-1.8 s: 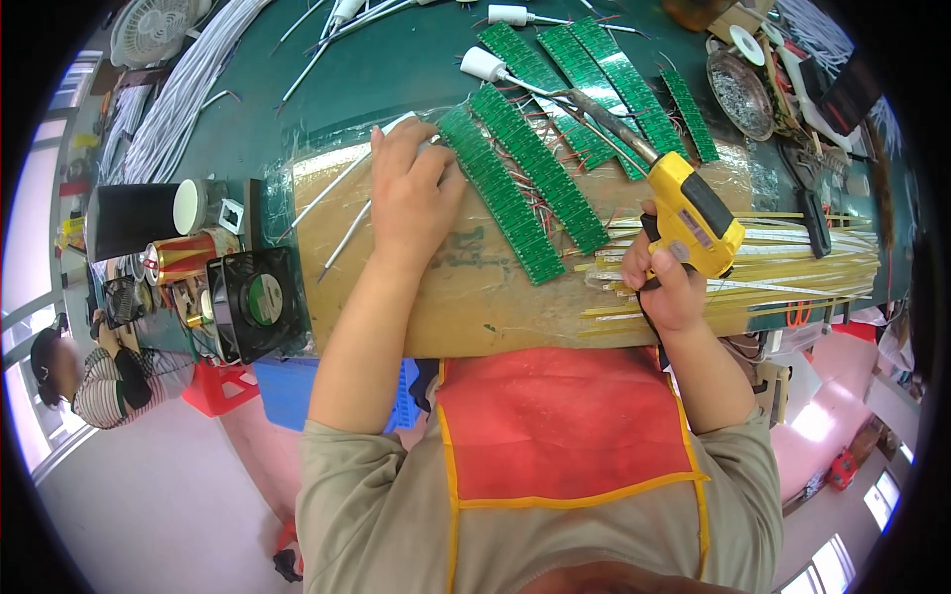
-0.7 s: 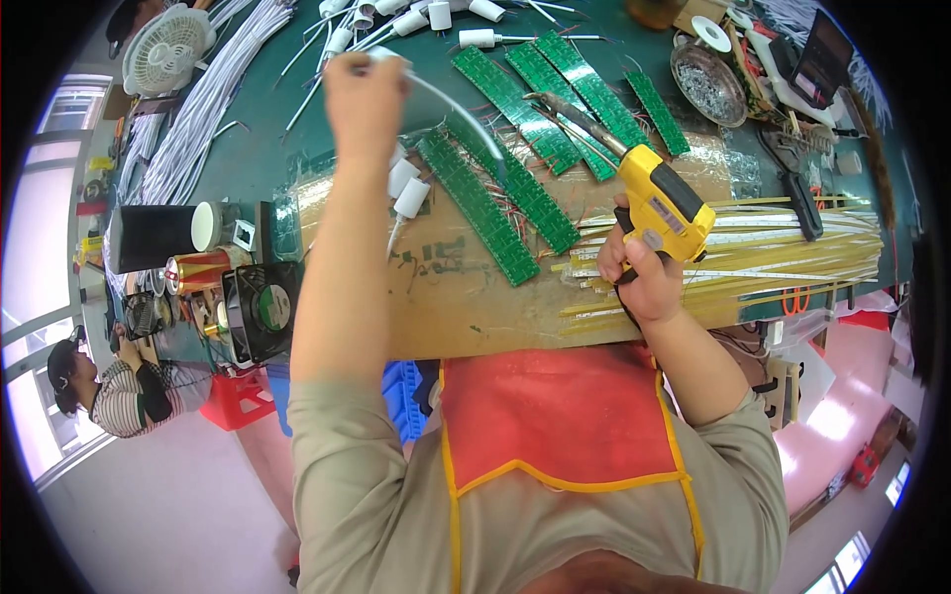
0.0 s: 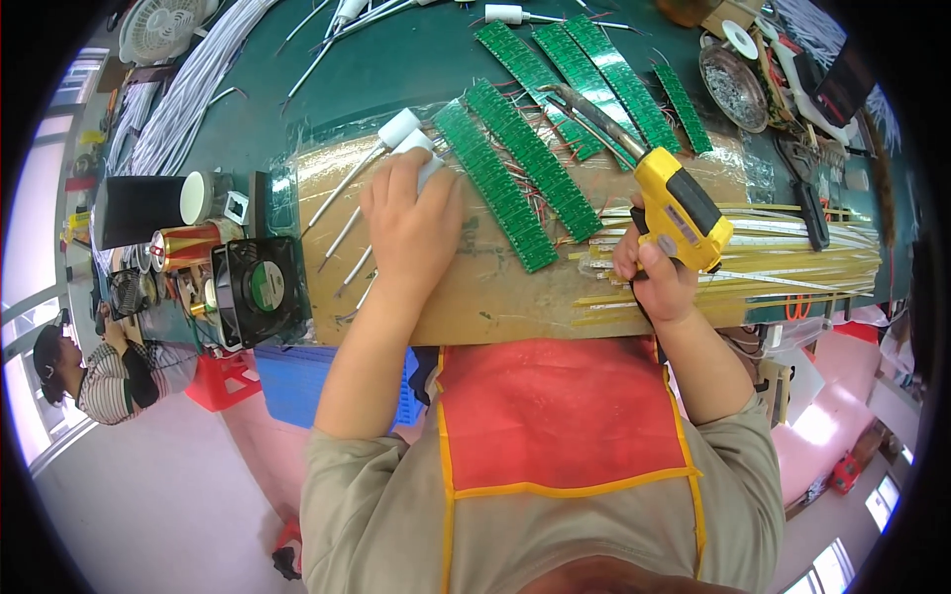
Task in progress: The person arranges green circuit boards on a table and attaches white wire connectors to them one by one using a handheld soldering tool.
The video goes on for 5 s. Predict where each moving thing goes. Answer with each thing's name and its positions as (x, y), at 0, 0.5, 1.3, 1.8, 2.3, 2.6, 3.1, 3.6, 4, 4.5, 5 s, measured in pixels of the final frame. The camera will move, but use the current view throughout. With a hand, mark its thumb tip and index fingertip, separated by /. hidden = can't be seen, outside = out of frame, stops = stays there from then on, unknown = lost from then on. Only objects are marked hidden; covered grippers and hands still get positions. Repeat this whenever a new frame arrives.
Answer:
yellow soldering gun: (681, 206) (649, 209) (604, 205) (597, 205) (605, 200) (600, 202) (606, 201) (597, 199) (595, 200) (591, 198) (588, 196)
white socket connector with wire: (428, 169) (423, 152) (420, 144) (421, 141) (420, 142) (420, 141) (419, 140) (419, 140) stops
left hand: (453, 188)/(450, 176) (452, 170)/(447, 164) stops
right hand: (641, 248)/(631, 196) (613, 258)/(613, 210) (583, 253)/(580, 221) (579, 252)/(581, 236) (583, 250)/(578, 214) (582, 251)/(578, 223) (584, 249)/(581, 221) (577, 247)/(581, 237) (575, 245)/(580, 238) (573, 245)/(578, 244) (571, 243)/(579, 251)

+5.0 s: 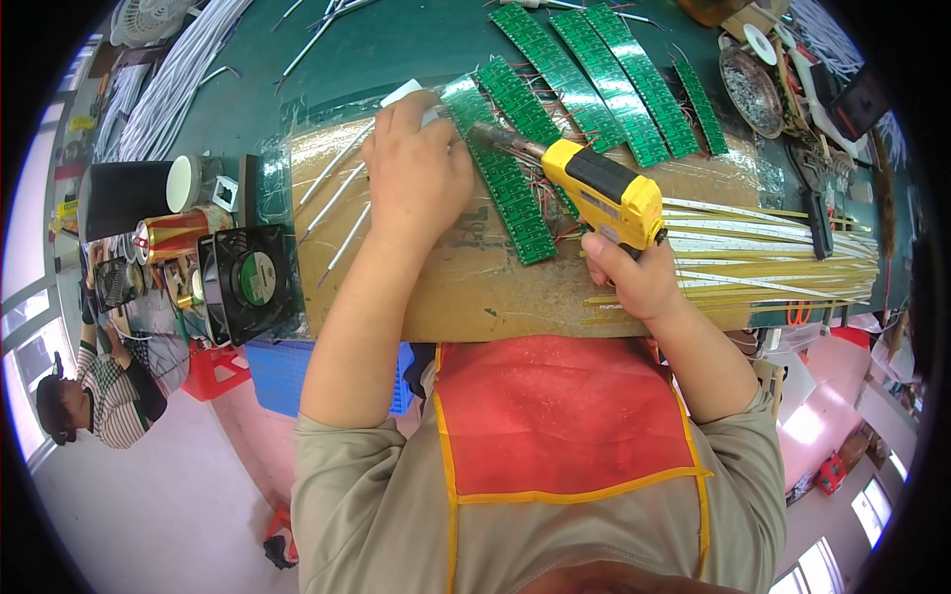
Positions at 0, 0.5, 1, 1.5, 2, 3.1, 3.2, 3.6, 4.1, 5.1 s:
yellow soldering gun: (603, 192) (616, 195) (633, 193) (643, 190) (673, 178) (687, 174) (689, 175) (685, 179) (678, 181) (616, 209)
white socket connector with wire: (431, 116) (430, 117) (430, 118) (440, 165) (450, 105) stops
white socket connector with wire: hidden hidden outside outside outside (203, 97) (288, 106) (433, 144) (428, 152) (436, 151)
right hand: (584, 240)/(590, 248) (592, 240)/(592, 233) (604, 242)/(594, 199) (617, 239)/(602, 195) (653, 221)/(623, 181) (670, 209)/(636, 172) (668, 213)/(636, 174) (662, 220)/(631, 178) (652, 226)/(623, 181) (596, 258)/(590, 240)

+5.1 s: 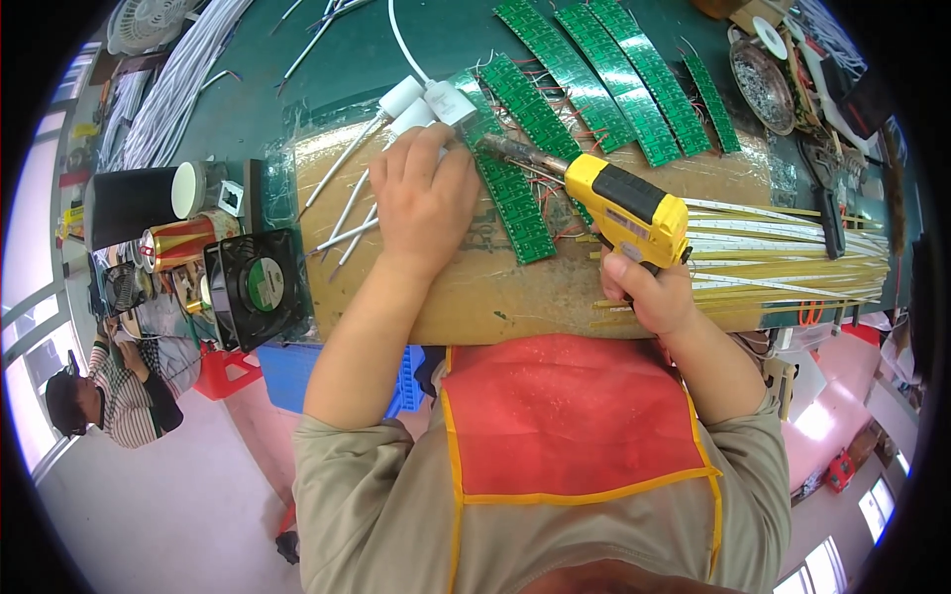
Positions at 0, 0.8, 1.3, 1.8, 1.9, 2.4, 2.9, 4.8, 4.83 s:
right hand: (607, 260)/(601, 240) (607, 256)/(599, 222) (608, 256)/(601, 232) (608, 257)/(599, 225) (613, 258)/(602, 218) (611, 258)/(600, 219) (611, 260)/(600, 221) (589, 265)/(589, 243) (589, 265)/(590, 243)

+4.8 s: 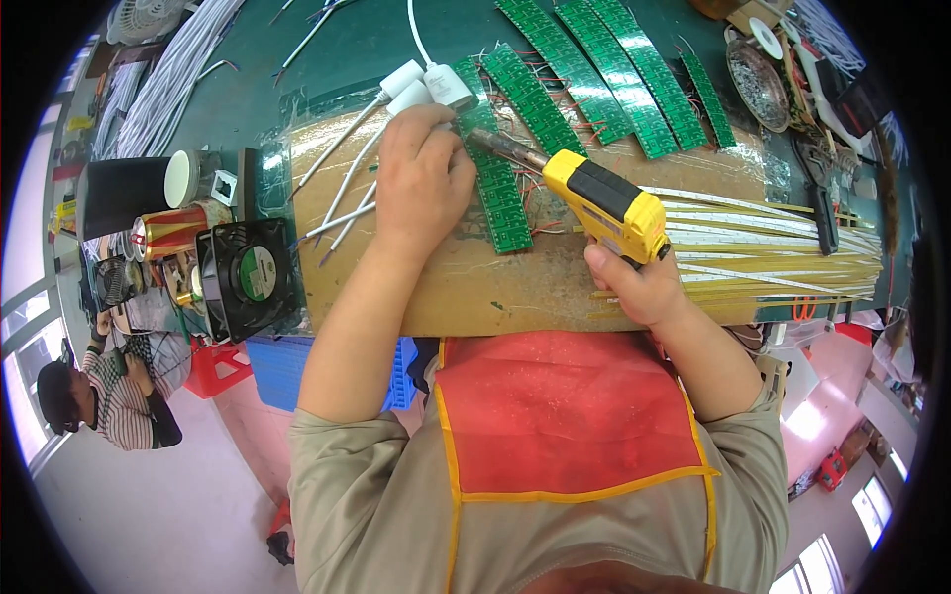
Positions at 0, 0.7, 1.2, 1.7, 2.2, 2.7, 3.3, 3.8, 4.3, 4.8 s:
yellow soldering gun: (606, 205) (639, 201) (664, 188) (741, 188) (730, 184) (727, 190) (723, 191) (728, 192) (731, 192) (695, 202)
white socket connector with wire: (449, 88) (449, 88) (449, 88) (449, 88) (449, 88) (460, 94) (455, 115) stops
white socket connector with wire: hidden hidden (441, 128) (434, 128) (454, 162) (449, 162) (449, 162) hidden hidden hidden
white socket connector with wire: hidden hidden hidden hidden outside outside outside (458, 25) (462, 157) (466, 170)
green circuit board strip: (495, 156) (494, 155) (492, 155) (498, 155) (516, 153) stops
left hand: (456, 150)/(457, 143) (457, 150)/(455, 145) (455, 152)/(453, 147) (458, 157)/(459, 135) (459, 180)/(450, 151) (439, 44)/(450, 29) outside (459, 100)/(472, 65) (473, 200)/(477, 186) (480, 185)/(488, 170)
right hand: (586, 256)/(587, 235) (610, 253)/(600, 205) (642, 244)/(617, 198) (720, 226)/(688, 184) (709, 222)/(682, 179) (705, 226)/(679, 181) (699, 231)/(677, 185) (701, 228)/(679, 183) (700, 230)/(679, 183) (665, 252)/(644, 199)

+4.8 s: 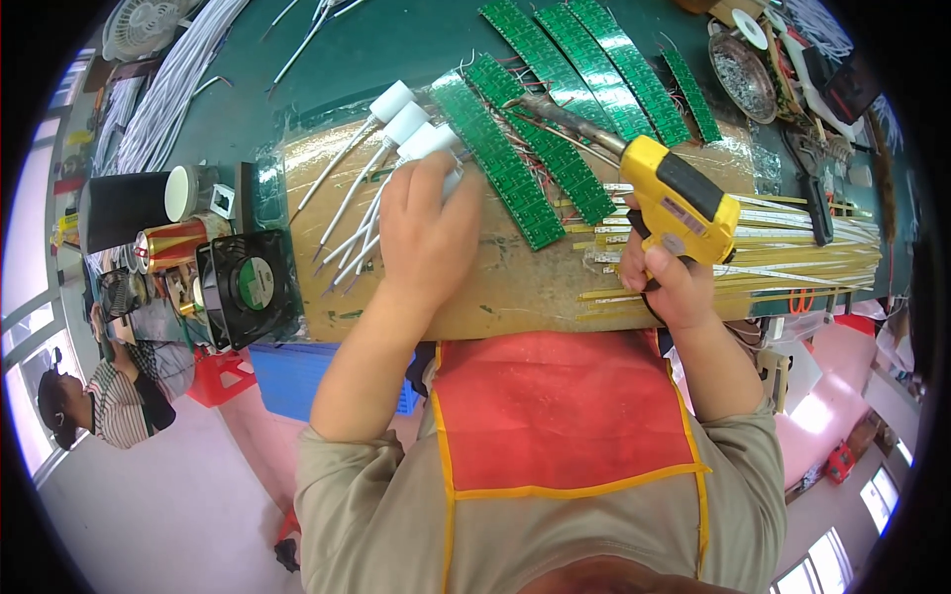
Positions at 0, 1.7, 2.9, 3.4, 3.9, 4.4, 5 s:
yellow soldering gun: (679, 199) (627, 216) (630, 220) (661, 210) (730, 179) (782, 142) (776, 142)
white socket connector with wire: (450, 178) (449, 163) (446, 164) (444, 163) (436, 168) (434, 163) (427, 162)
right hand: (649, 250)/(630, 198) (611, 270)/(604, 239) (611, 273)/(605, 244) (636, 262)/(615, 216) (734, 212)/(673, 180) (782, 140)/(759, 147) unknown

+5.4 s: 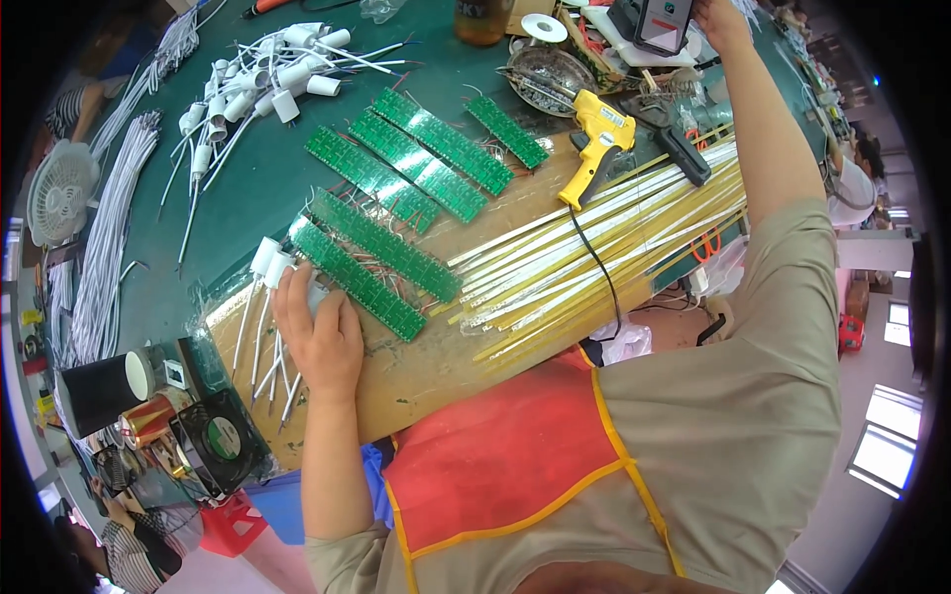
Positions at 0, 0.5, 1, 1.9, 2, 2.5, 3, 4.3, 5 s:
yellow soldering gun: (603, 125) (603, 125) (603, 125) (603, 125) (603, 125) (603, 125) (604, 123) (627, 114) (572, 159)
white socket connector with wire: (316, 294) (317, 296) (323, 293) (333, 289) (325, 275) (335, 315) (344, 315) (343, 295) (350, 294)
right hand: outside outside (702, 22)/(689, 18) (718, 74)/(714, 65) (705, 108)/(700, 98) (631, 163)/(638, 171) (593, 166)/(618, 191) (634, 149)/(632, 165) (581, 211)/(562, 198)

